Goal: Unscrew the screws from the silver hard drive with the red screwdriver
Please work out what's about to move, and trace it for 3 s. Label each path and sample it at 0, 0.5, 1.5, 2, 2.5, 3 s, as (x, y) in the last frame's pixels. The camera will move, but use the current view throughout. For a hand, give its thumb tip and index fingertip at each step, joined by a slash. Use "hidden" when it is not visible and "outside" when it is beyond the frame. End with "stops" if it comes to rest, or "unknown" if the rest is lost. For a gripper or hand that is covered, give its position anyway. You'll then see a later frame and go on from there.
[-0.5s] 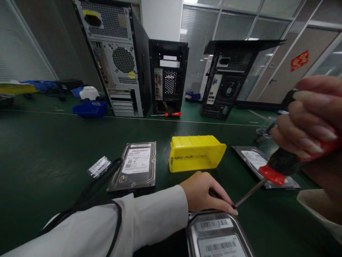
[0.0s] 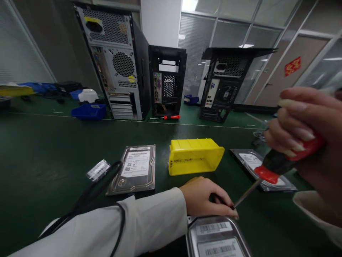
left hand: (238, 216)/(235, 211) (238, 218)/(235, 211) (234, 217)/(234, 211) (242, 224)/(238, 215) (243, 219)/(238, 215) (242, 221)/(244, 216)

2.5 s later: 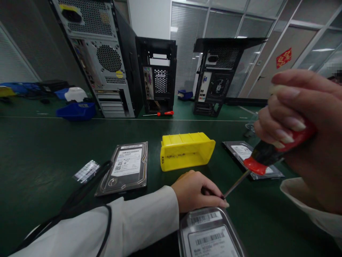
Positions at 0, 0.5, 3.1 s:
large red and black screwdriver: (264, 154) (265, 156) (256, 146)
left hand: (230, 209)/(226, 206) (229, 211)/(231, 206) (220, 205)/(228, 206)
right hand: (273, 95)/(274, 87) (271, 97)/(272, 86) (295, 102)/(255, 110)

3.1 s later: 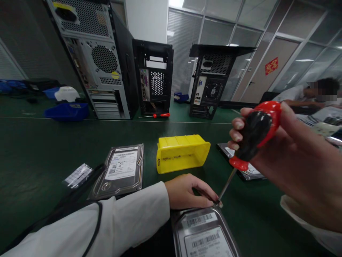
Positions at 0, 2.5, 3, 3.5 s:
left hand: (215, 206)/(223, 206) (223, 229)/(225, 210) (222, 230)/(224, 211) (215, 247)/(226, 211)

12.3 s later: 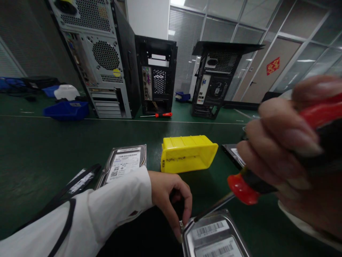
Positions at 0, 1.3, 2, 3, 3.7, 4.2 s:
large red and black screwdriver: (259, 181) (220, 179) (218, 183) hidden (216, 183) hidden
left hand: (183, 243)/(185, 224) (182, 242)/(185, 224) (184, 239)/(186, 225) (182, 240)/(188, 225) (183, 237)/(183, 222) (181, 235)/(184, 221)

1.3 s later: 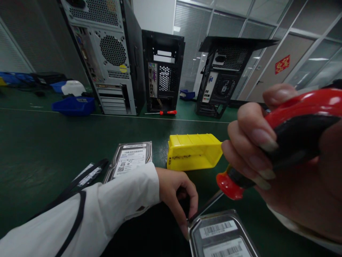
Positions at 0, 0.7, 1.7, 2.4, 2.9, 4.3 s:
left hand: (190, 240)/(192, 222) (193, 237)/(193, 223) (190, 238)/(196, 223) (192, 235)/(190, 220) (190, 233)/(191, 219) (190, 236)/(194, 226)

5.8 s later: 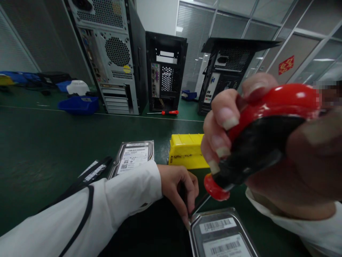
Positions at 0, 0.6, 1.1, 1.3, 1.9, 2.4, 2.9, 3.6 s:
large red and black screwdriver: (234, 170) hidden hidden hidden hidden hidden (235, 156) (229, 159)
left hand: (187, 230)/(193, 214) (190, 230)/(191, 213) (192, 231)/(193, 221) (192, 229)/(194, 218) (187, 230)/(193, 216) (189, 229)/(192, 218) (188, 232)/(197, 221) (191, 230)/(195, 209)

